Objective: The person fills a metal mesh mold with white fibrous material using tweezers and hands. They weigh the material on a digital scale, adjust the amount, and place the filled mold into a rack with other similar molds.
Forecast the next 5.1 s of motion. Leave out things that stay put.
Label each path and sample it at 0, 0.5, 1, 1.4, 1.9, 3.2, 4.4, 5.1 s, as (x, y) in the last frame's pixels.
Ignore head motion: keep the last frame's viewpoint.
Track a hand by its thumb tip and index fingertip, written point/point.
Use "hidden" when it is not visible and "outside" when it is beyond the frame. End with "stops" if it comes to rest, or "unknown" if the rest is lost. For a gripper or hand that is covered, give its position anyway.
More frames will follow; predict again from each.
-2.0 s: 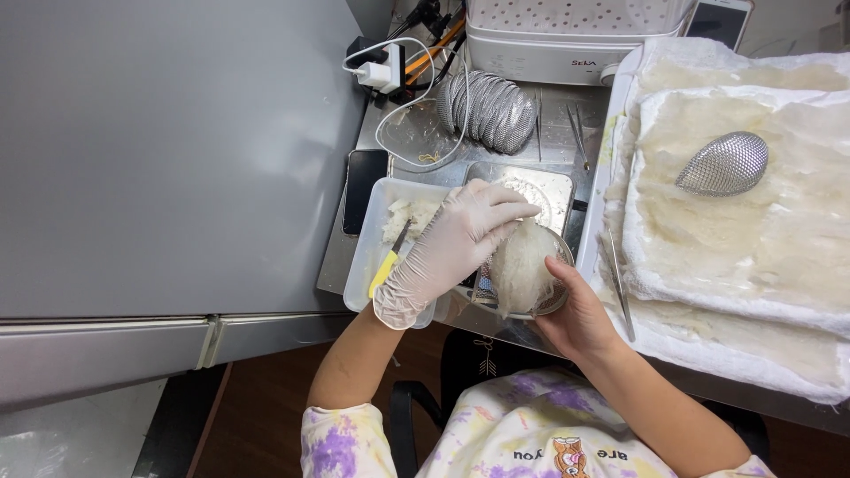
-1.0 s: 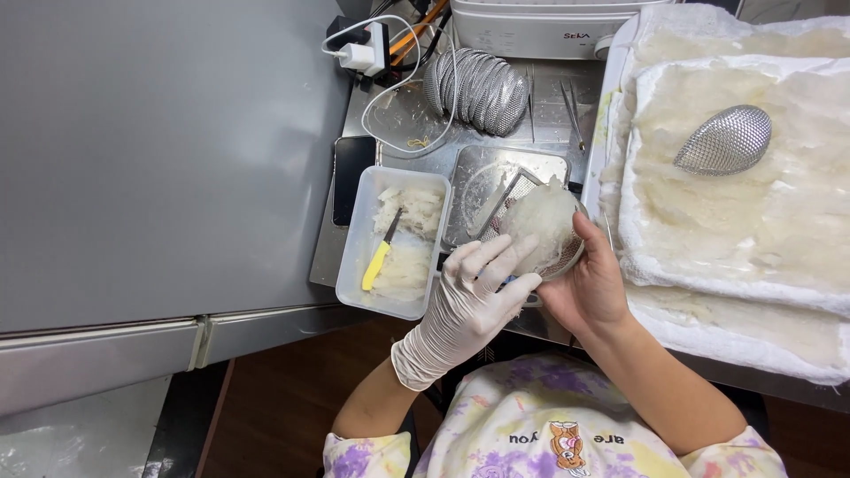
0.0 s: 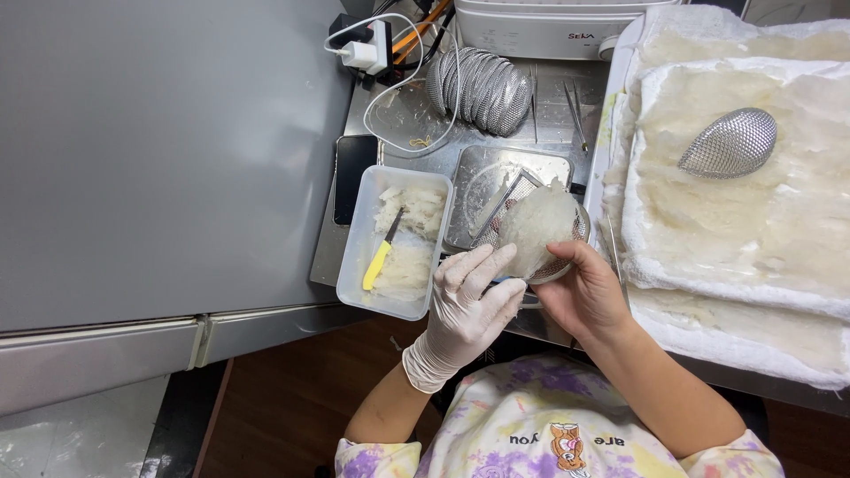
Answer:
metal mesh mold filled with white fibers: (539, 230) (535, 232) (558, 233) (665, 220) (629, 232) (607, 232) (586, 241) (621, 217)
small clump of white fibers: (491, 206) (491, 206) (491, 206) (491, 206) (489, 207) (483, 196) (502, 212) (469, 201)
left hand: (521, 281)/(520, 281) (521, 282)/(515, 283) (504, 254)/(498, 230) (492, 200)/(495, 185) (504, 195)/(506, 192) (512, 184)/(519, 158) (538, 202)/(551, 172) (494, 180)/(500, 157)
right hand: (548, 242)/(533, 212) (572, 214)/(528, 197) (596, 213)/(562, 192) (734, 212)/(694, 165) (688, 209)/(634, 182) (657, 209)/(597, 185) (628, 213)/(586, 181) (670, 197)/(623, 160)

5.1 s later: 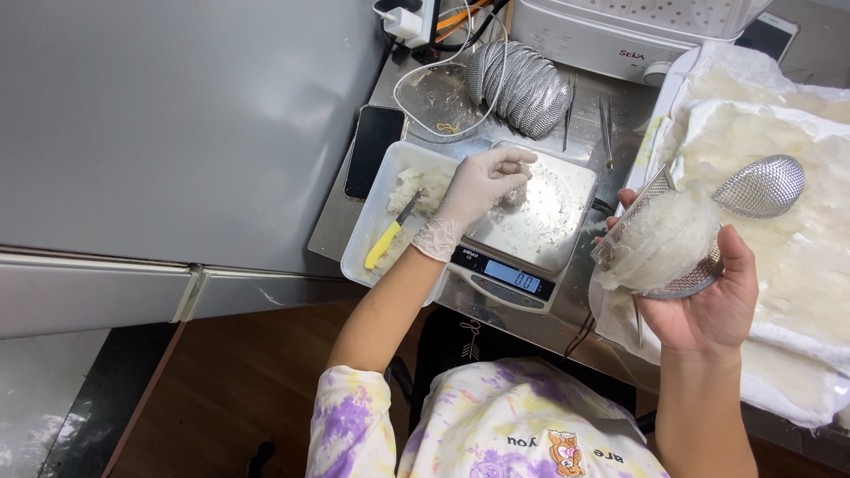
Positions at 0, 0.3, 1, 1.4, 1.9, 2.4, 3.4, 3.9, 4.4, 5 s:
metal mesh mold filled with white fibers: (663, 239) (639, 237) (613, 250) (641, 235) (661, 238) (651, 249) (650, 258) (648, 257) (651, 253) (629, 268)
small clump of white fibers: (513, 197) (527, 194) (559, 256) hidden hidden hidden hidden hidden hidden hidden
left hand: (524, 181)/(535, 159) (537, 184)/(552, 150) (587, 262)/(611, 255) (582, 241)/(593, 234) (602, 224)/(598, 232) (636, 229)/(622, 244) (641, 268)/(640, 261) (627, 257)/(631, 254) (643, 289)/(667, 268) (645, 254)/(678, 235)
right hand: (725, 228)/(671, 185) (696, 224)/(650, 188) (668, 222)/(607, 203) (698, 224)/(657, 191) (709, 235)/(678, 202) (692, 234)/(656, 208) (698, 236)/(650, 210) (697, 237)/(652, 210) (702, 239)/(654, 209) (674, 245)/(632, 218)

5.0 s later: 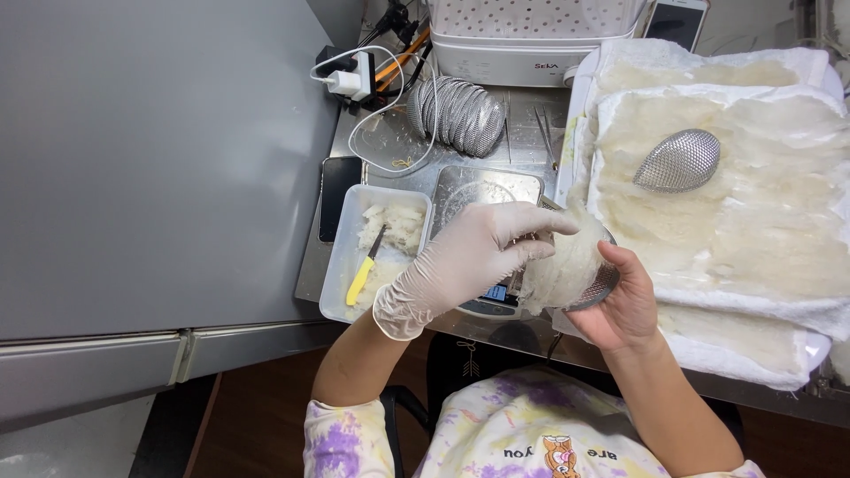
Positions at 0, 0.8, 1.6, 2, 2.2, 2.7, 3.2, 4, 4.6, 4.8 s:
left hand: (553, 247)/(576, 224) (562, 227)/(579, 203) (551, 215)/(580, 195) (521, 240)/(545, 232) (534, 254)/(552, 238) (531, 270)/(550, 246) (526, 263)/(548, 241) (540, 272)/(550, 250) (561, 290)/(572, 260) (557, 283)/(560, 249)

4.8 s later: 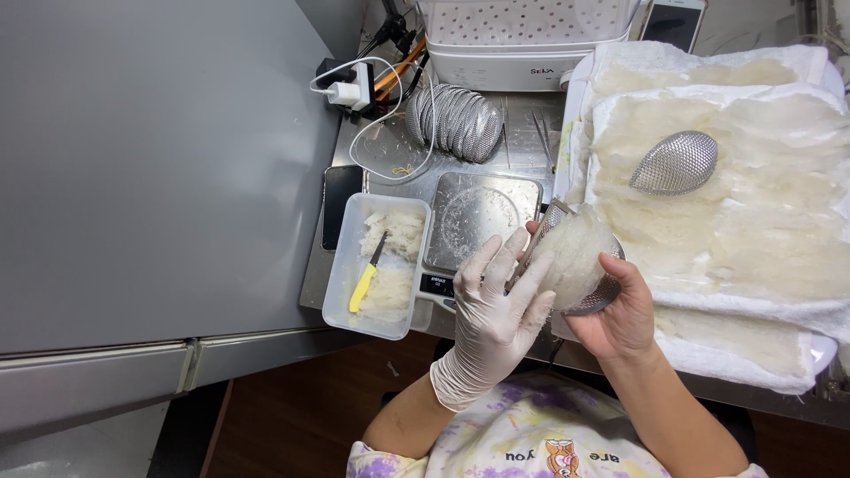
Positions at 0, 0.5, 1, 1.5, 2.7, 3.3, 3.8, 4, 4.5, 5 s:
metal mesh mold filled with white fibers: (572, 259) (570, 261) (571, 261) (576, 262) (676, 253) (661, 261) (666, 272) (666, 274) (664, 280) (660, 282)
long metal tweezers: hidden hidden hidden hidden (582, 301) (543, 278) (596, 285) (604, 287) (618, 309) (615, 312)
left hand: (552, 290)/(554, 255) (562, 295)/(555, 250) (551, 304)/(540, 253) (538, 288)/(537, 254) (580, 293)/(591, 282) (554, 281)/(554, 270) (601, 287)/(602, 274) (609, 292)/(614, 276) (622, 313)/(626, 299) (620, 317)/(626, 303)
right hand: (598, 243)/(559, 216) (601, 250)/(568, 225) (598, 247)/(558, 216) (600, 255)/(568, 217) (738, 259)/(688, 206) (715, 267)/(667, 214) (712, 283)/(671, 226) (711, 286)/(670, 229) (705, 292)/(661, 236) (706, 296)/(666, 239)

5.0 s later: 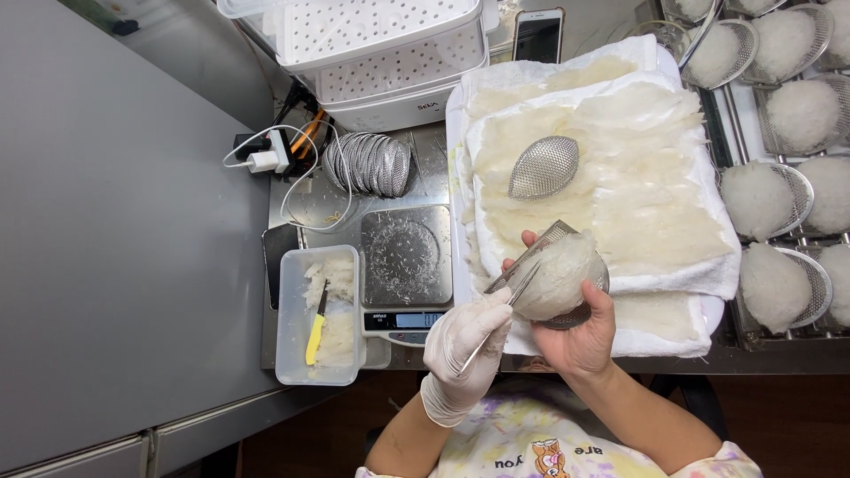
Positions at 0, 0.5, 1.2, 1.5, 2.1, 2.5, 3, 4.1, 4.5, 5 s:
metal mesh mold filled with white fibers: (554, 276) (552, 277) (552, 274) (552, 271) (545, 270) (542, 274) (539, 274) (540, 258) stops
long metal tweezers: (499, 319) (514, 325) (493, 326) (481, 323) (470, 323) (470, 326) (486, 309) (476, 337) (500, 339) (493, 339)
left hand: (505, 321)/(506, 308) (520, 330)/(516, 319) (494, 338)/(492, 325) (476, 342)/(476, 331) (470, 334)/(471, 325) (477, 326)/(480, 314) (490, 313)/(489, 303) (491, 337)/(488, 334) (508, 338)/(521, 333) (494, 347)/(509, 337)
right hand: (587, 282)/(556, 234) (584, 284)/(546, 236) (587, 275)/(547, 232) (590, 269)/(546, 230) (580, 267)/(537, 232) (577, 273)/(530, 236) (572, 273)/(532, 233) (591, 234)/(553, 213) (584, 240)/(545, 220) (580, 239)/(542, 219)

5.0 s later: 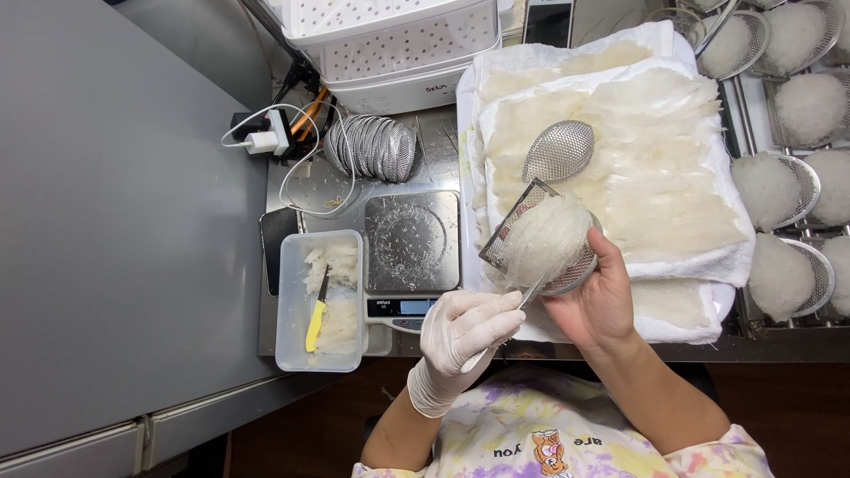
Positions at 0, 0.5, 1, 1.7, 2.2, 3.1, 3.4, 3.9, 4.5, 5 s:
metal mesh mold filled with white fibers: (545, 242) (542, 241) (538, 239) (540, 236) (542, 234) (541, 234) (537, 235) (536, 238) (520, 259) (519, 262)
long metal tweezers: (509, 320) (514, 319) (502, 327) (497, 328) (485, 329) (488, 326) (483, 338) (486, 325) (465, 284) (500, 294)
left hand: (510, 328)/(525, 318) (512, 329)/(529, 319) (502, 328)/(508, 322) (498, 332)/(501, 326) (486, 335)/(487, 325) (491, 330)/(492, 324) (485, 346)/(486, 335) (486, 333)/(488, 324) (482, 288)/(482, 283) (532, 278)/(541, 265)
right hand: (594, 222)/(553, 203) (590, 223)/(550, 203) (583, 229)/(551, 200) (580, 238)/(551, 200) (563, 262)/(545, 216) (557, 259)/(542, 217) (554, 260)/(538, 221) (553, 263)/(540, 236) (535, 264)/(514, 237) (534, 271)/(514, 256)

